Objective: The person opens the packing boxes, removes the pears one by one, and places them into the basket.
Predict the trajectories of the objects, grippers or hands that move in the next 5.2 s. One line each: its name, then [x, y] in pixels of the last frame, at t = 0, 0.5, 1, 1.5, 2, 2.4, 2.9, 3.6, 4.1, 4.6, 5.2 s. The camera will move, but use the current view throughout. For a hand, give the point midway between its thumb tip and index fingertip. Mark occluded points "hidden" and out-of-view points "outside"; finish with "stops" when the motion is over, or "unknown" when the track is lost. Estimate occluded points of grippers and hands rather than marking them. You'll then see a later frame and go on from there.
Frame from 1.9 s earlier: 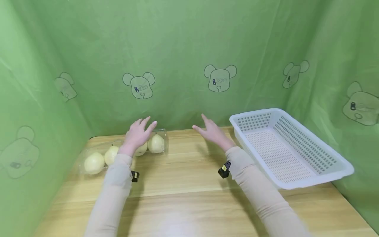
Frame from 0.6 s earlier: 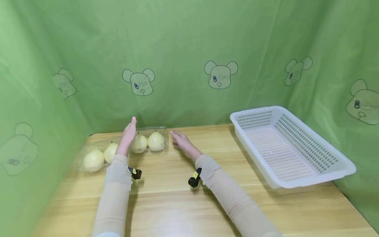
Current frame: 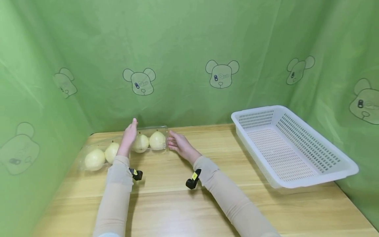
clear plastic clamshell box: [149, 140] [154, 140] [161, 141] [168, 142] [175, 144] [181, 145] [188, 146] stops
pale yellow pear: [158, 141] [163, 141] [169, 142] [176, 143] [184, 145] [190, 146] [197, 147] stops
pale yellow pear: [140, 143] [145, 144] [153, 145] [159, 146] [167, 148] [172, 149] [179, 149] stops
right hand: [180, 133] [183, 135] [190, 136] [198, 138] [206, 140] [212, 141] [219, 142] [220, 140] [220, 139] [216, 136] [205, 136]

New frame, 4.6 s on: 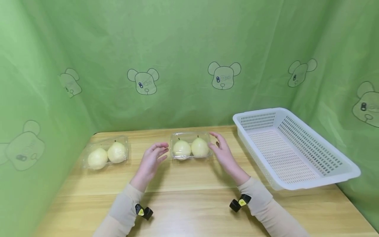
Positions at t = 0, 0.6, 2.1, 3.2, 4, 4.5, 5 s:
left hand: [175, 146] [183, 152] [196, 161] [207, 158] [207, 157] [209, 157] [210, 156]
right hand: [218, 137] [207, 137] [206, 142] [215, 136] [217, 136] [218, 138] [218, 139]

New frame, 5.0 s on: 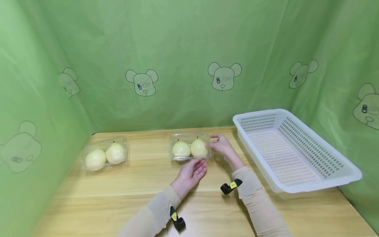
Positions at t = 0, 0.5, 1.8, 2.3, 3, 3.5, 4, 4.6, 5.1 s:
left hand: [210, 157] [211, 157] [212, 158] [207, 157] [197, 156] stops
right hand: [217, 140] [217, 144] [217, 142] [217, 141] [217, 141] [219, 139] [213, 143] [212, 148] [213, 144]

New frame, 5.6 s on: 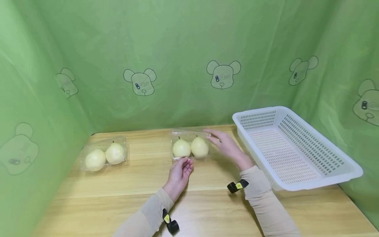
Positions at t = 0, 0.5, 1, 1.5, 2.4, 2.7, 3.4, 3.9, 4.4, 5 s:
left hand: [197, 157] [198, 157] [198, 157] [199, 159] [198, 151] [190, 142] [180, 138] [183, 145] unknown
right hand: [214, 135] [216, 133] [216, 131] stops

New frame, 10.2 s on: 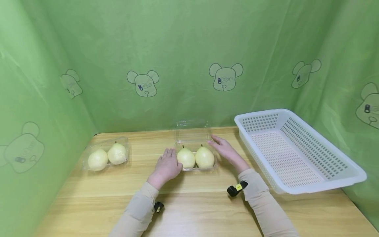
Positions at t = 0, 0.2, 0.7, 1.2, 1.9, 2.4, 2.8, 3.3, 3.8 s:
right hand: [219, 138] [219, 138] [219, 138] [220, 137] [213, 142] [208, 155] [206, 156] stops

